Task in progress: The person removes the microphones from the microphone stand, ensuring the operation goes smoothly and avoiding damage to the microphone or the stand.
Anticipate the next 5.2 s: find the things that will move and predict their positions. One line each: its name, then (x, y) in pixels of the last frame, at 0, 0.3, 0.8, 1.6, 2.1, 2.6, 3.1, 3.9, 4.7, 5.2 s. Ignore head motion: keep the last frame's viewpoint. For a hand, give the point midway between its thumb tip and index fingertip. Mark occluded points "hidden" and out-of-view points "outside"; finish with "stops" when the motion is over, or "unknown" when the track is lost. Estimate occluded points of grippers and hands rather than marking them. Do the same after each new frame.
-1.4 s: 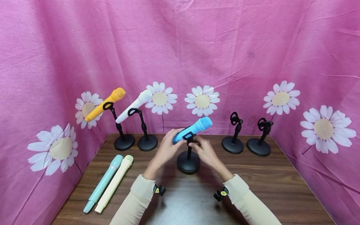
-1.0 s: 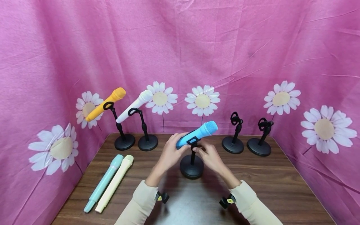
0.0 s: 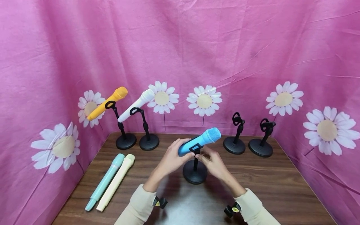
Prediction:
blue microphone: (200, 141) (201, 142) (201, 141) (198, 139) (190, 142) (187, 147) stops
left hand: (196, 147) (201, 144) (202, 146) (198, 147) (195, 148) (192, 147) (193, 149) (196, 138) (199, 141) (199, 140)

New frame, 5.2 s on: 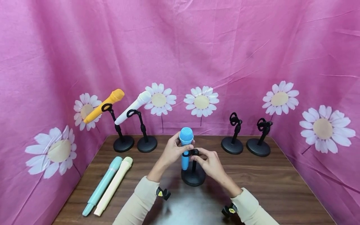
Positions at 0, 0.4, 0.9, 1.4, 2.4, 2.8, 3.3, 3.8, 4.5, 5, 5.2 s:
blue microphone: (186, 148) (185, 146) (184, 143) (184, 140) (184, 132) (184, 129) (184, 127) (184, 124) (178, 116) (167, 117) (165, 118)
left hand: (197, 140) (195, 140) (195, 136) (195, 132) (195, 121) (195, 119) (194, 114) (194, 111) (187, 103) (176, 101) (173, 102)

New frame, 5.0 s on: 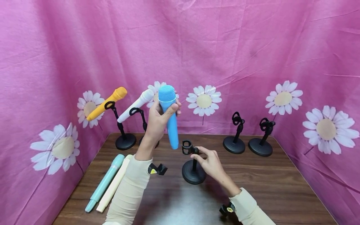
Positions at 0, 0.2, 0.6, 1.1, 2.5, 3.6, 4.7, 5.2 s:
blue microphone: (170, 116) (167, 117) (161, 120) (155, 125) (143, 149) (138, 165) (136, 173) (133, 177)
left hand: (179, 100) (176, 101) (171, 103) (165, 108) (153, 134) (150, 149) (145, 161) (142, 166)

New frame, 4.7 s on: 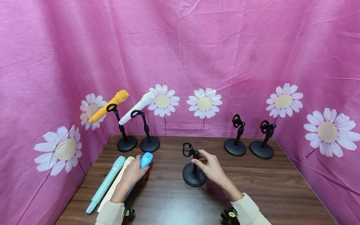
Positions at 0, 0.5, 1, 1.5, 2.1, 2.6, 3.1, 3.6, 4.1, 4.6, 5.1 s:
blue microphone: (137, 174) (133, 178) (132, 180) stops
short black microphone stand: (195, 167) (195, 167) (195, 167) (195, 167) (195, 167) (195, 166) (201, 159) (207, 148) (209, 142) (212, 138) (212, 137)
left hand: (146, 163) (142, 167) (140, 168) (141, 168) (137, 149) (137, 127) (135, 118) (132, 114) stops
right hand: (195, 159) (195, 159) (195, 159) (195, 161) (196, 165) (196, 165) (203, 158) (210, 145) (212, 140) (215, 137) (215, 136)

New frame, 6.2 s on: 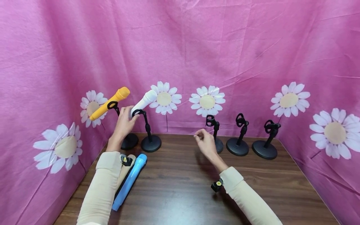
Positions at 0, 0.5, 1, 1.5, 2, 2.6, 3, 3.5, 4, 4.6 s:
white microphone: (139, 106) (141, 108) (147, 108) (154, 108) (162, 110) (173, 117) (182, 123) (193, 130) (198, 135) (200, 138)
tall black microphone stand: (148, 131) (149, 131) (151, 134) (159, 137) (165, 141) (175, 150) (184, 156) (192, 162) (197, 166) (198, 169)
left hand: (138, 111) (140, 111) (144, 111) (152, 112) (158, 116) (170, 124) (179, 131) (189, 139) (194, 143) (196, 145)
right hand: (199, 136) (175, 132) (162, 129) (159, 132) (163, 138) (173, 145) (182, 153) (190, 159) (195, 163) (197, 166)

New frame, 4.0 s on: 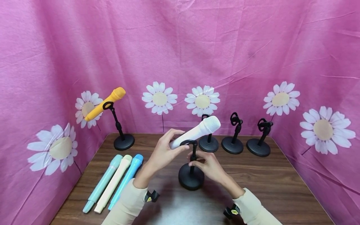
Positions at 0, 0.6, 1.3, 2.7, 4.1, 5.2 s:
white microphone: (194, 134) (196, 137) (196, 136) (190, 136) (184, 142) (184, 142)

